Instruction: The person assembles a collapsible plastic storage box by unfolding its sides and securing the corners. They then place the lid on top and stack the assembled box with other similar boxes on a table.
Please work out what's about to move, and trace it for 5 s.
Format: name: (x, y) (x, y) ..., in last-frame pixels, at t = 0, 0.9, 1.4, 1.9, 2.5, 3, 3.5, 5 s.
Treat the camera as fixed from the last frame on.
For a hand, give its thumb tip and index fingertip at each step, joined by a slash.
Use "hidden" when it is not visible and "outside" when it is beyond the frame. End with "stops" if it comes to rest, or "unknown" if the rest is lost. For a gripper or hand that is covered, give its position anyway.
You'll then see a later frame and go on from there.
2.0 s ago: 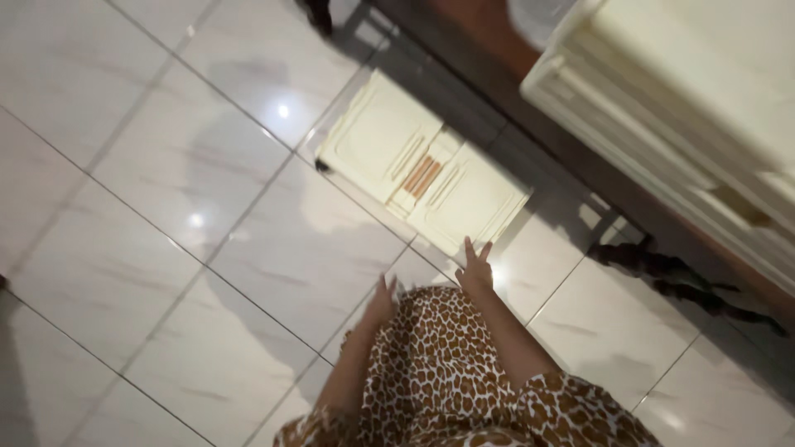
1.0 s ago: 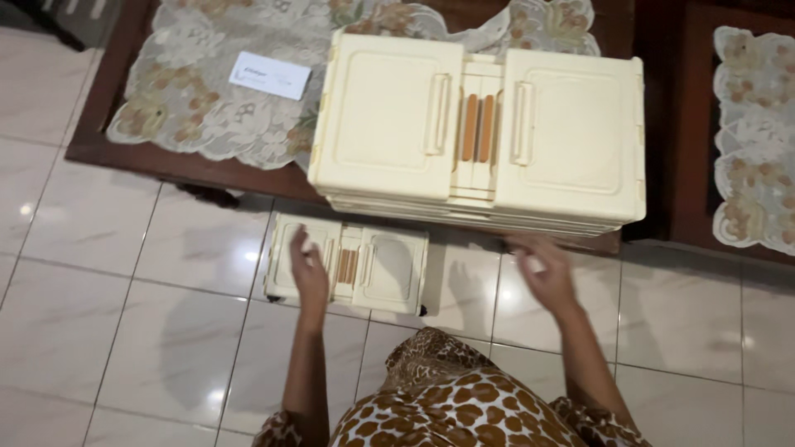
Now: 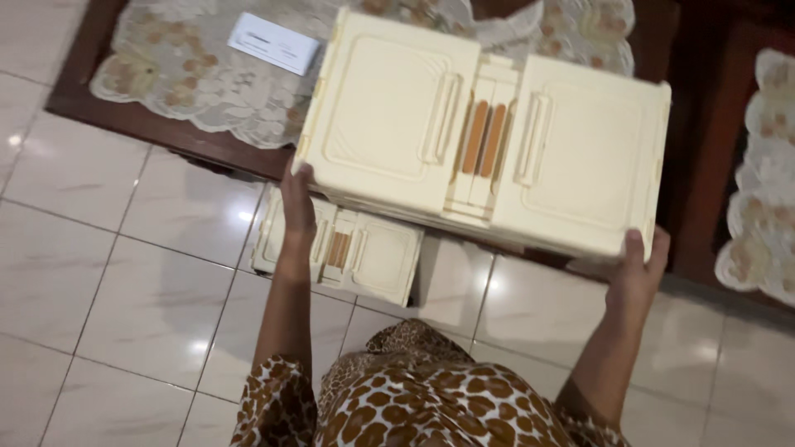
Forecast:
folded cream plastic storage box with brown handles: (484, 138) (326, 126) (249, 111) (280, 97) (168, 114) stops
collapsible cream plastic storage box with brown handles: hidden (577, 163) (577, 163) (577, 163) (577, 163) (577, 163) (565, 147) (679, 86)
left hand: (305, 163)/(307, 144) (107, 177)/(121, 168) (203, 177)/(180, 185) (293, 166)/(246, 163) (264, 171)/(233, 158) (393, 209)/(378, 171) (499, 243)/(498, 224) (279, 168)/(276, 159)
right hand: (636, 232)/(643, 224) (506, 228)/(513, 195) (397, 199)/(417, 168) (410, 184)/(430, 154) (419, 233)/(413, 211) (601, 231)/(611, 214) (522, 232)/(528, 211) (743, 286)/(738, 266)

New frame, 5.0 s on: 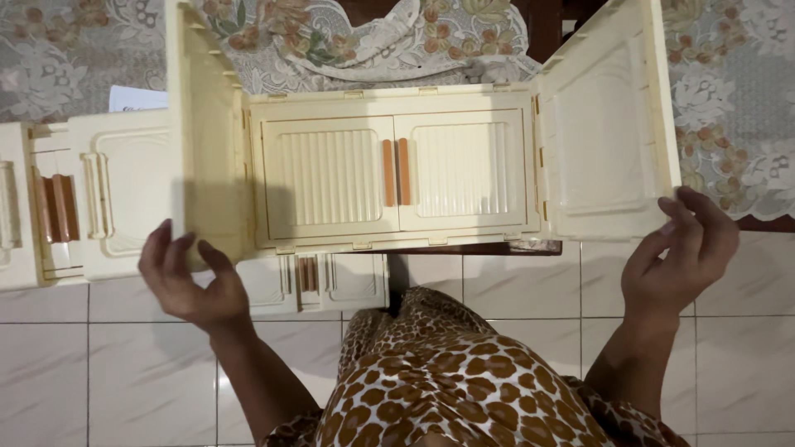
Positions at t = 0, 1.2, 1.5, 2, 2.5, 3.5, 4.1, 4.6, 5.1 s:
collapsible cream plastic storage box with brown handles: (397, 168) (310, 213) (329, 200) (318, 203) (254, 237) (249, 270) (187, 330) outside outside
left hand: (195, 242)/(187, 234) (249, 255)/(213, 221) (221, 251)/(187, 223) (200, 247)/(168, 219) (199, 265)/(177, 217) (230, 234)/(232, 196) (246, 234)/(239, 202) (222, 269)/(200, 238) (245, 261)/(240, 237)
right hand: (676, 222)/(666, 204) (537, 148)/(555, 120) (402, 171)/(425, 142) (403, 176)/(422, 149) (405, 190)/(426, 152) (429, 242)/(441, 222) (275, 219)/(262, 179) (268, 247)/(262, 223) (274, 261)/(265, 241)

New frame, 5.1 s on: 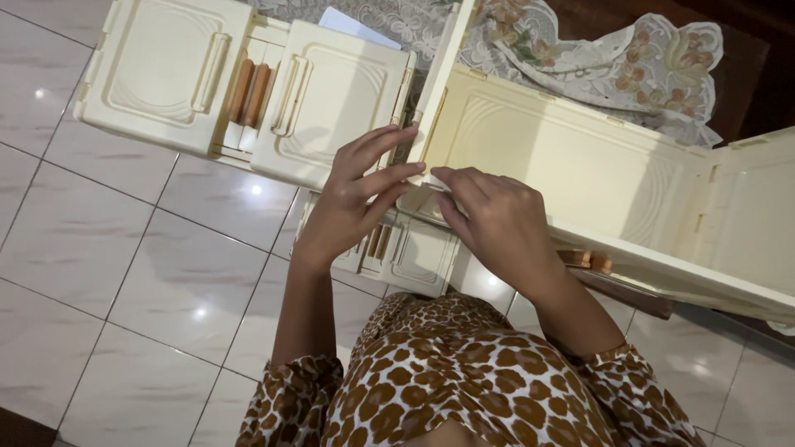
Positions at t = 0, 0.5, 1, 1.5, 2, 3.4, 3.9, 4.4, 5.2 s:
collapsible cream plastic storage box with brown handles: (565, 192) (565, 194) (564, 191) (593, 174) (598, 169) (575, 190) (606, 192) (610, 194) (538, 173)
left hand: (407, 190)/(423, 166) (417, 193)/(429, 169) (413, 186)/(420, 172) (430, 200)/(436, 167) (528, 254)/(554, 211) (721, 332)/(723, 312) (744, 336)/(736, 318) (751, 331)/(731, 323) (424, 281)/(392, 244)
right hand: (440, 201)/(440, 179) (435, 198)/(440, 180) (433, 199)/(441, 184) (456, 203)/(469, 163) (652, 288)/(661, 277) (709, 340)/(724, 340) (740, 345)/(764, 319) (748, 338)/(771, 322) (669, 313)/(754, 312)

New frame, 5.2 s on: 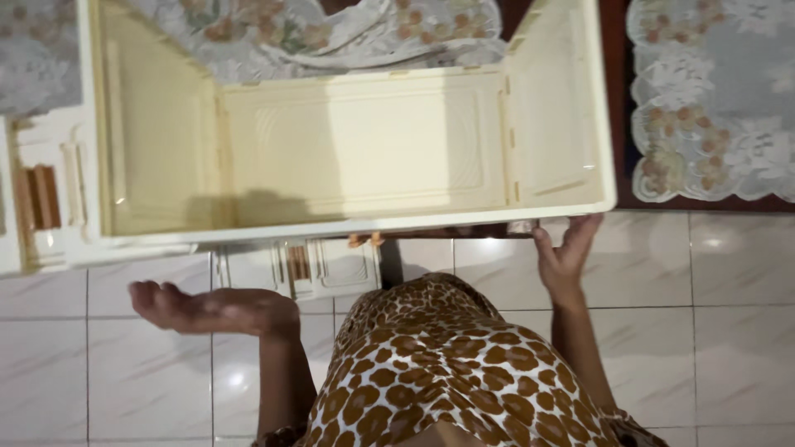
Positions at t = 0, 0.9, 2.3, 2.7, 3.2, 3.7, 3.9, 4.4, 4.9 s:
collapsible cream plastic storage box with brown handles: (363, 143) (391, 130) (435, 132) (450, 139) (468, 146) (458, 131) (412, 123) (379, 133) (379, 130)
left hand: (224, 305)/(163, 285) (245, 249)/(225, 223) (306, 244)/(330, 235) (259, 201)/(267, 184) (301, 164)/(313, 163) (303, 184)/(310, 176) (287, 189)/(294, 179) (297, 237)/(290, 231) (303, 253)/(305, 244)
right hand: (534, 224)/(599, 191) (533, 198)/(558, 179) (489, 196)/(473, 184) unknown

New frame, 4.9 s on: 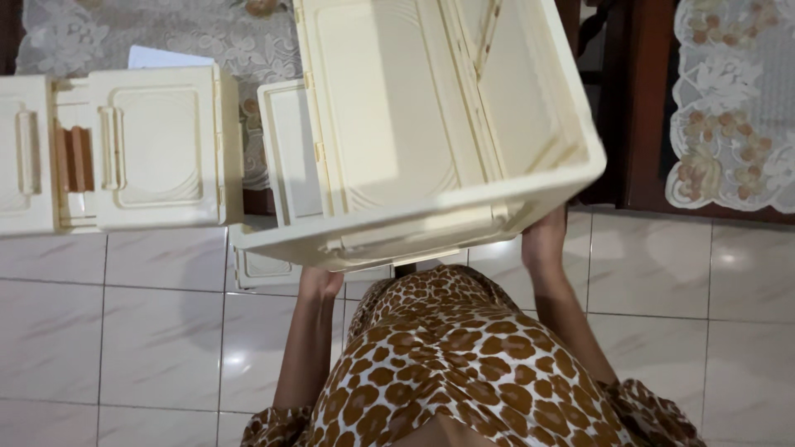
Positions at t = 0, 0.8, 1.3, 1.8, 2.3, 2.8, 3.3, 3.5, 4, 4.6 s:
collapsible cream plastic storage box with brown handles: (416, 118) (475, 114) (478, 112) (472, 111) (413, 121) (403, 131) (424, 132) (426, 134) (433, 138) (437, 129)
left hand: (329, 235)/(330, 227) (422, 220)/(412, 203) (364, 102)/(374, 100) (369, 116)/(360, 105) (355, 193)/(326, 176) (363, 212)/(347, 205) (375, 214)/(376, 221) (375, 226)/(375, 237) (318, 186)/(303, 165) (351, 165)/(304, 152)
right hand: (550, 196)/(539, 184) (537, 235)/(526, 212) (582, 225)/(561, 205) (605, 212)/(590, 196) (599, 132)/(576, 114) (583, 121)/(562, 112) (591, 207)/(590, 213) (555, 250)/(554, 255) (461, 225)/(464, 219) (464, 219)/(465, 213)

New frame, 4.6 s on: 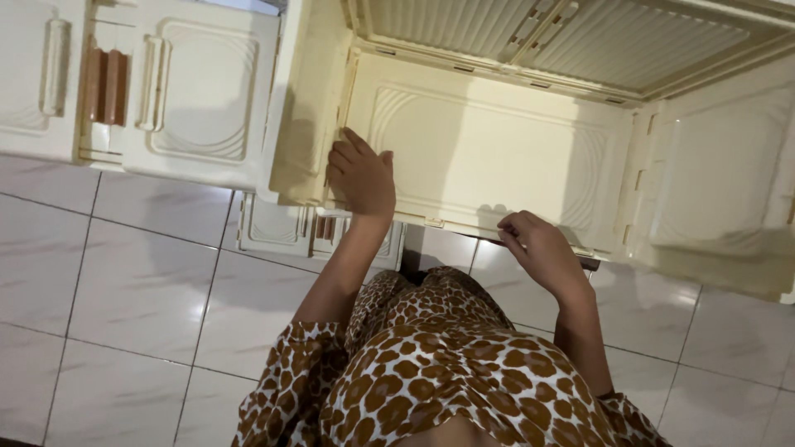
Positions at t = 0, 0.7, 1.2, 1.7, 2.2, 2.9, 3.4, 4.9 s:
collapsible cream plastic storage box with brown handles: (491, 137) (482, 142) (481, 139) (481, 136) (479, 130) (490, 129) (509, 133) (514, 179)
left hand: (388, 154)/(343, 132) (384, 149)/(337, 136) (386, 150)/(339, 138) (428, 109)/(411, 67) (455, 106)/(442, 76) (462, 93)/(445, 64) (454, 100)/(428, 87) (304, 216)/(300, 195)
right hand: (502, 234)/(503, 228) (498, 148)/(515, 114) (497, 115)/(513, 91) (500, 108)/(515, 93) (496, 106)/(510, 91) (514, 95)/(529, 88) (544, 120)/(557, 107) (373, 235)/(374, 208)

